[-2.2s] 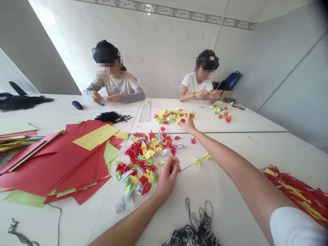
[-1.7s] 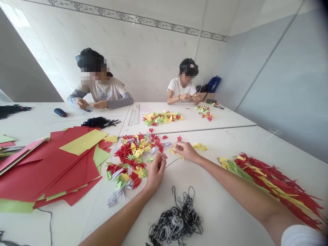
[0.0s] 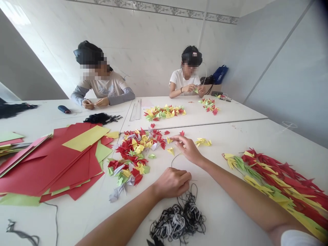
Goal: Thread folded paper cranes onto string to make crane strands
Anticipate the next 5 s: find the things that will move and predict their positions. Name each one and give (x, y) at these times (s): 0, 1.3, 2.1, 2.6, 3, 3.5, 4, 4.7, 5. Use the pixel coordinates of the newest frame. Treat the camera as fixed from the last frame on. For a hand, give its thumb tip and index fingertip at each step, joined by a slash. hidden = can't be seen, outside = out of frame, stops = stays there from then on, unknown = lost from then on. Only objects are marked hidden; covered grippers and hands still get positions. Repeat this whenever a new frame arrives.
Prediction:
string of yellow paper cranes: (196, 143) (188, 152) (197, 144) (197, 144) (197, 144) (197, 144) (197, 145) (192, 148) (189, 150)
yellow paper crane: (169, 141) (176, 139) (187, 153) (188, 153) (188, 153) (183, 155) (181, 158) (175, 152) (176, 156)
left hand: (186, 180)/(188, 183) (178, 166)/(182, 168) (176, 158)/(181, 158) (176, 158)/(180, 158) (175, 158)/(179, 158) (175, 155)/(176, 156) (178, 157)/(180, 158) (171, 155)/(173, 155) (167, 156)/(171, 150)
right hand: (176, 143)/(170, 140) (174, 138)/(172, 135) (184, 153)/(183, 151) (184, 152)/(184, 150) (186, 151)/(186, 150) (182, 157)/(187, 153) (180, 159)/(182, 158) (202, 153)/(202, 155) (189, 177)/(187, 177)

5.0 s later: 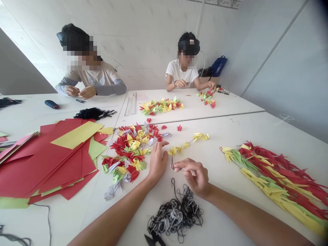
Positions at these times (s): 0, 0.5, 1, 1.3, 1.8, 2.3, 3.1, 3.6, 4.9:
string of yellow paper cranes: (187, 145) (186, 146) (190, 141) (192, 140) (185, 141) stops
yellow paper crane: (173, 151) (174, 161) (168, 154) (172, 148) (174, 147) hidden hidden hidden hidden
left hand: (164, 151)/(168, 146) (169, 153)/(172, 157) (164, 149)/(169, 154) (162, 148)/(167, 152) (164, 147)/(168, 152) (171, 156)/(172, 158) (173, 160)/(172, 167) (173, 160)/(172, 165) (174, 159)/(175, 163)
right hand: (186, 174)/(184, 174) (186, 152)/(184, 147) (174, 162)/(167, 153) (178, 153)/(172, 151) (198, 139)/(196, 133) (137, 141)/(132, 143) (140, 134)/(134, 135) (139, 142)/(138, 144) (146, 138)/(140, 141)

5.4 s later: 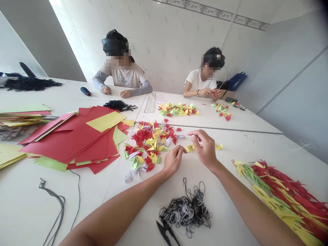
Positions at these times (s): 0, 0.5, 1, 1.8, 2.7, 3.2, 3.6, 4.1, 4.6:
string of yellow paper cranes: (194, 147) (198, 146) (200, 145) (191, 145) (202, 143) (211, 142) stops
yellow paper crane: hidden hidden hidden (179, 114) (200, 117) (193, 146) stops
left hand: (181, 149)/(186, 154) (178, 144)/(182, 149) (181, 145)/(183, 151) (180, 144)/(183, 151) (182, 144)/(184, 149) (186, 151)/(187, 157) (186, 152)/(188, 158) stops
right hand: (194, 135)/(188, 136) (211, 143)/(205, 141) (214, 143)/(208, 140) (178, 116)/(177, 113) (200, 118)/(197, 117) (199, 143)/(198, 144) (199, 144)/(198, 144) (200, 144)/(199, 144) (200, 146)/(198, 144)

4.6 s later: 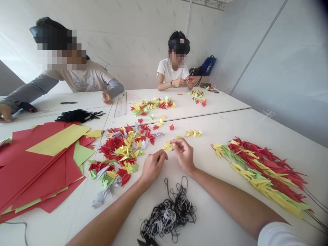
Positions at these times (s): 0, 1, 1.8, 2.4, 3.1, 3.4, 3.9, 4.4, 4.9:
string of yellow paper cranes: (186, 135) (181, 137) (179, 139) (179, 140) (172, 146) (182, 138) stops
yellow paper crane: (169, 146) (167, 153) (165, 147) (164, 152) hidden hidden hidden hidden hidden
yellow paper crane: (160, 123) (160, 123) (160, 123) (160, 123) (159, 122) (163, 136) (170, 144) stops
left hand: (163, 155)/(166, 161) (162, 155)/(164, 164) (161, 149)/(163, 150) (160, 151)/(165, 147) (158, 150)/(163, 152) (158, 150)/(164, 150) (162, 151)/(167, 150) stops
right hand: (174, 144)/(172, 143) (169, 151)/(170, 151) (188, 138)/(185, 141) (169, 151)/(169, 154) (161, 125)/(157, 124) (170, 136)/(165, 134) (176, 144)/(172, 142) stops

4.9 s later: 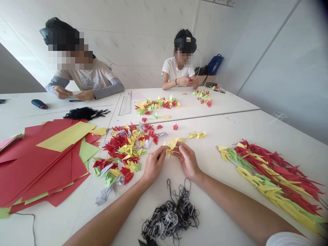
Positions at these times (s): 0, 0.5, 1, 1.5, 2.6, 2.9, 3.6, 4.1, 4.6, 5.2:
string of yellow paper cranes: (186, 138) (185, 139) (185, 139) (185, 138) (182, 141) (182, 144) (190, 143) (181, 147) (180, 149) (175, 151)
yellow paper crane: (172, 144) (170, 149) (171, 151) (170, 152) (167, 147) (165, 155) (172, 154) (162, 163) (158, 169) (157, 165)
left hand: (165, 151)/(169, 150) (165, 152)/(169, 147) (166, 155)/(169, 146) (167, 155)/(171, 147) (163, 154)/(166, 152) (157, 156)/(165, 153) (167, 157)/(169, 163) (146, 158)/(151, 162) (146, 153)/(152, 156) (147, 155)/(153, 159)
right hand: (179, 145)/(175, 143) (174, 153)/(176, 153) (174, 154)/(179, 149) (172, 154)/(171, 153) (189, 155)/(185, 158) (174, 179)/(169, 182) (175, 155)/(173, 158) (205, 139)/(199, 130) (202, 137)/(195, 132) (187, 146)/(182, 137)

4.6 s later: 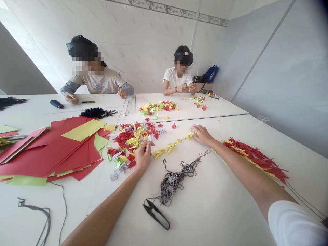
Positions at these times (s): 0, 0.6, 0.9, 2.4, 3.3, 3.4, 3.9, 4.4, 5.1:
string of yellow paper cranes: (176, 143) (172, 144) (175, 143) (180, 139) (176, 138) (178, 139) stops
left hand: (150, 143)/(153, 146) (150, 144)/(154, 148) (150, 143)/(155, 147) (151, 144)/(155, 147) (154, 145)/(159, 144) (154, 145)/(157, 142) (157, 148)/(158, 150) stops
right hand: (195, 134)/(190, 130) (182, 141)/(179, 134) (194, 136)/(188, 129) (164, 149)/(160, 142) (164, 141)/(164, 143) stops

